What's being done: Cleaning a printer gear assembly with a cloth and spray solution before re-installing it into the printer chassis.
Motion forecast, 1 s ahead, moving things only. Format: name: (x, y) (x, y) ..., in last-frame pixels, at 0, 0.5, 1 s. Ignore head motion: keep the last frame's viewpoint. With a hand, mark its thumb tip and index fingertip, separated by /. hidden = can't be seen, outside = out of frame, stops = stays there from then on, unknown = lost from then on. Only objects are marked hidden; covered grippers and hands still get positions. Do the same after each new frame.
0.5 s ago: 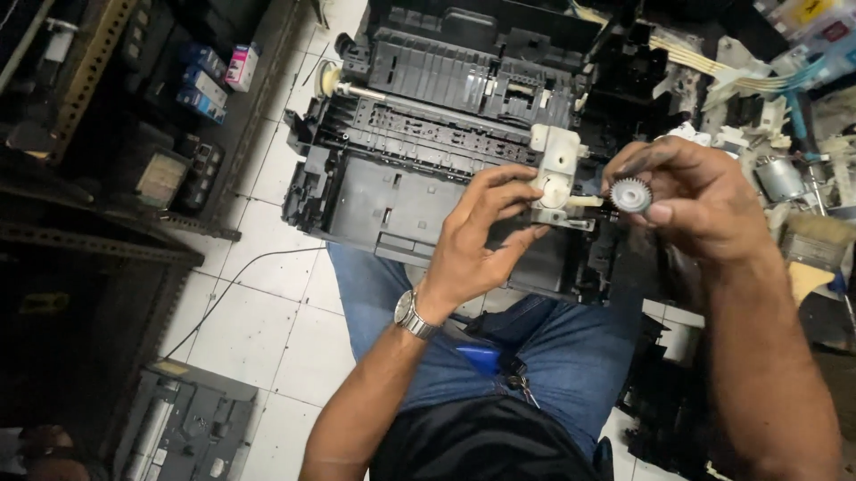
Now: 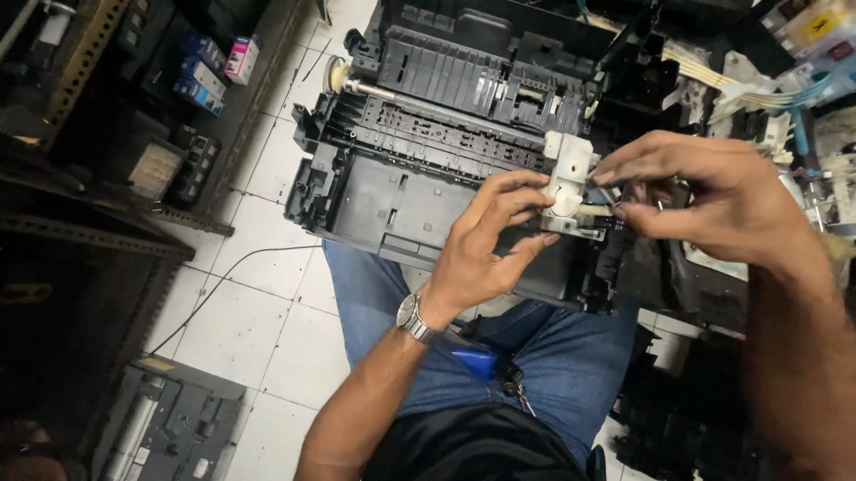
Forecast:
small grey plastic gear: (610, 196) (594, 197) (591, 193)
right hand: (619, 222)/(607, 186) (611, 221)/(593, 195) (599, 231)/(588, 175)

